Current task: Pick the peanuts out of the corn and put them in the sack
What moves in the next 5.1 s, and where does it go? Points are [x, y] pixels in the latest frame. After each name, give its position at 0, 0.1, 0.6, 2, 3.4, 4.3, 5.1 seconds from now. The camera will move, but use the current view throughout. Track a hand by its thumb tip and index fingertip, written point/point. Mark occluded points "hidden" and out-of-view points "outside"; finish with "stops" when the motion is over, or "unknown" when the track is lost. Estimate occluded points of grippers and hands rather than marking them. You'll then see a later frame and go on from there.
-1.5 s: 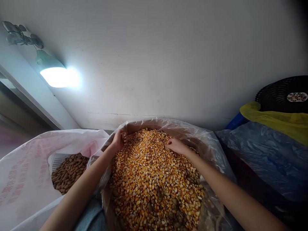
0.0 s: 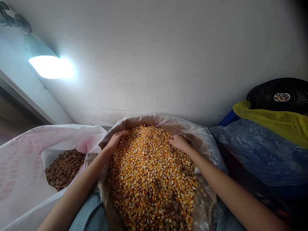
small handful of peanuts: hidden [173, 142] hidden hidden [160, 135] [155, 128] [155, 130]
left hand: [126, 133]/[128, 133] [123, 131]/[125, 131] [128, 134]/[125, 138] [135, 137]/[134, 138] [127, 126]/[127, 129] [136, 138]/[135, 135] [71, 152]/[68, 143]
right hand: [168, 140]/[172, 144] [167, 135]/[169, 140] [169, 140]/[174, 144] [151, 139]/[150, 137] [155, 134]/[159, 138] [150, 129]/[151, 127] [150, 130]/[151, 127]

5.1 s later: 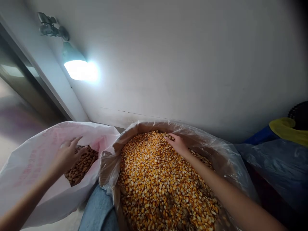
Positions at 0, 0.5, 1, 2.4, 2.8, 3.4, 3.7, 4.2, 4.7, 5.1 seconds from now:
small handful of peanuts: [170, 137] [96, 137] [76, 165] hidden hidden hidden hidden hidden hidden hidden
left hand: [88, 148]/[86, 138] [114, 177]/[120, 170] [113, 170]/[117, 167] [114, 168]/[117, 167] [113, 168]/[116, 167] [112, 169]/[115, 168] stops
right hand: [165, 136]/[165, 134] [90, 142]/[96, 142] unknown

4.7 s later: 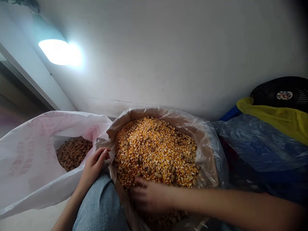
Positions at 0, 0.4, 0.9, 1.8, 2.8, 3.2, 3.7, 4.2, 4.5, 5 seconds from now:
right hand: [144, 206]/[142, 201] [141, 195]/[139, 197] [149, 142]/[146, 135] [159, 179]/[156, 177] [143, 181]/[142, 181] [150, 137]/[148, 133] [139, 191]/[138, 191] [156, 129]/[155, 121] [166, 225]/[164, 220] [168, 142]/[166, 144]

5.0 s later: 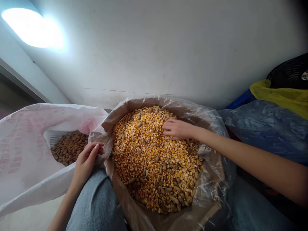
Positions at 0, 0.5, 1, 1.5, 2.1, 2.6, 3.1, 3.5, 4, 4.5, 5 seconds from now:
right hand: [169, 134]/[166, 136] [175, 220]/[169, 218] [170, 134]/[166, 135] [179, 207]/[176, 206] [175, 143]/[167, 141] [173, 167]/[169, 167] [172, 168]/[168, 165] [175, 150]/[169, 150] [169, 167]/[166, 164] [182, 145]/[178, 145] [179, 195]/[169, 190]

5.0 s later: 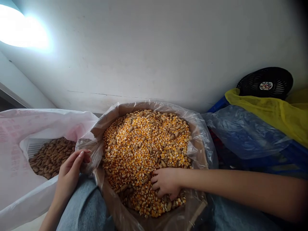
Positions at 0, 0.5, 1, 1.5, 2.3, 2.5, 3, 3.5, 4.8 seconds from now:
left hand: [85, 154]/[89, 153] [84, 155]/[88, 153] [84, 155]/[89, 153] [84, 155]/[88, 153] [83, 154]/[87, 153] [82, 155]/[87, 153] [83, 155]/[88, 153] [96, 155]/[99, 152] [151, 134]/[154, 128]
right hand: [170, 198]/[161, 194] [170, 167]/[171, 167] [177, 193]/[175, 189] [175, 150]/[173, 150] [125, 135]/[124, 134] [132, 157]/[131, 154] [161, 117]/[158, 116] [149, 122]/[146, 121] [139, 183]/[129, 175]

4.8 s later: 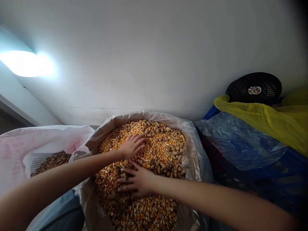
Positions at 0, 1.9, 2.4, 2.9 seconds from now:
right hand: [131, 199]/[121, 190] [163, 182]/[163, 172] [154, 198]/[153, 192] [170, 207]/[170, 209]

